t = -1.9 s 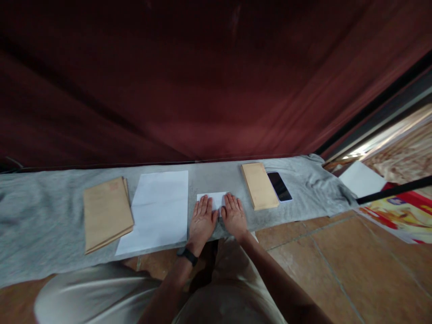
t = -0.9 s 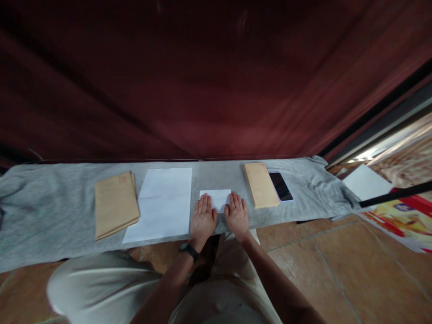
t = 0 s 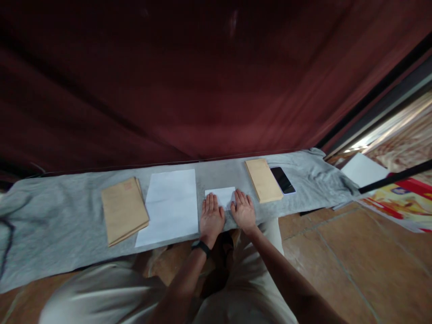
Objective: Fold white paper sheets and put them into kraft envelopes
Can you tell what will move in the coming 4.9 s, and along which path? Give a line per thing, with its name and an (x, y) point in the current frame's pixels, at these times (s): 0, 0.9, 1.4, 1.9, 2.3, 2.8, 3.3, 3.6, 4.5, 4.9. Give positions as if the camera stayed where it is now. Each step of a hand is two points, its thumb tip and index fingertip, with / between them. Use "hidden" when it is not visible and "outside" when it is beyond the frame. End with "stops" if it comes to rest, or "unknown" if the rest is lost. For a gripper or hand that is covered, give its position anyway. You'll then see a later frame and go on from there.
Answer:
left hand: (220, 209)/(215, 196) (220, 210)/(216, 196) (222, 209)/(218, 196) (225, 210)/(225, 198) (225, 210)/(225, 197) (223, 204)/(218, 191) (225, 206)/(222, 192) (228, 206)/(226, 192) (216, 201)/(213, 188) (220, 204)/(221, 190)
right hand: (234, 203)/(234, 192) (234, 203)/(234, 193) (233, 203)/(234, 192) (233, 203)/(234, 192) (232, 204)/(231, 193) (230, 197)/(228, 188) (233, 189)/(230, 189) (231, 185)/(227, 184) (223, 199)/(222, 188) (229, 197)/(228, 186)

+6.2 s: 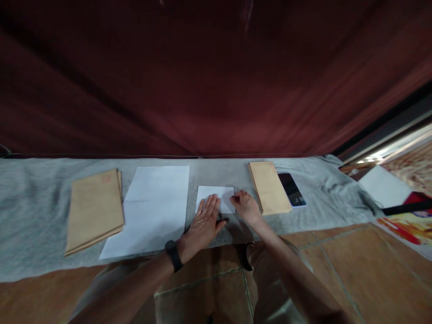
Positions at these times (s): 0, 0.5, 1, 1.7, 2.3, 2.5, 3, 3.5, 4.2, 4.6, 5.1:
small folded white paper: (215, 200) (216, 192) (216, 183) (218, 201) stops
left hand: (225, 222)/(220, 201) (219, 206)/(216, 191) (217, 190)/(218, 190) (202, 203)/(203, 187) (202, 202)/(206, 192) (217, 210)/(218, 196) (221, 220)/(212, 198) (217, 218)/(213, 198) (214, 209)/(215, 195) stops
right hand: (233, 198)/(234, 199) (227, 190)/(227, 192) (230, 189)/(227, 189) (234, 198)/(232, 194) (220, 204)/(219, 192) (221, 207)/(217, 194) (226, 205)/(226, 192) (220, 215)/(217, 201) (216, 228)/(216, 210) (224, 214)/(221, 201) (224, 209)/(225, 196)

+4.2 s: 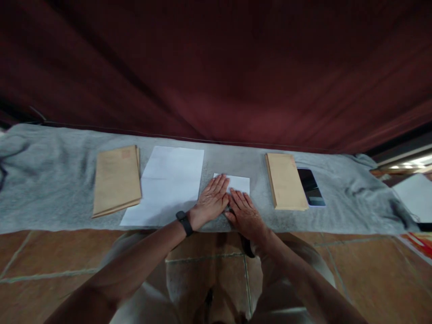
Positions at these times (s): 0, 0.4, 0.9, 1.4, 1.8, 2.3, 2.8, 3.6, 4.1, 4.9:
left hand: (225, 196)/(228, 182) (226, 194)/(229, 179) (227, 194)/(228, 181) (226, 195)/(228, 183) (225, 194)/(227, 182) (226, 195)/(232, 181) (221, 196)/(219, 180) (222, 204)/(227, 187) stops
right hand: (226, 214)/(227, 197) (235, 202)/(233, 189) (236, 197)/(237, 184) (237, 197)/(238, 184) (236, 195)/(239, 182) (234, 193)/(232, 181) (233, 193)/(236, 180) (228, 198)/(227, 185) stops

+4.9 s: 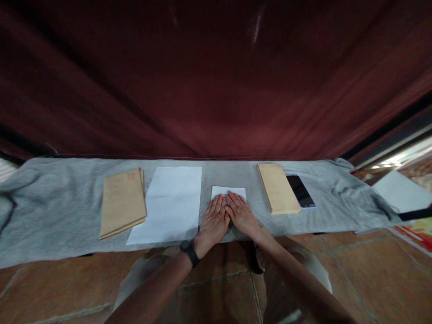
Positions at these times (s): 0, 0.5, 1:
left hand: (225, 215)/(226, 199) (225, 206)/(224, 193) (226, 207)/(224, 192)
right hand: (227, 207)/(225, 196) (230, 209)/(230, 197) (246, 207)/(247, 195)

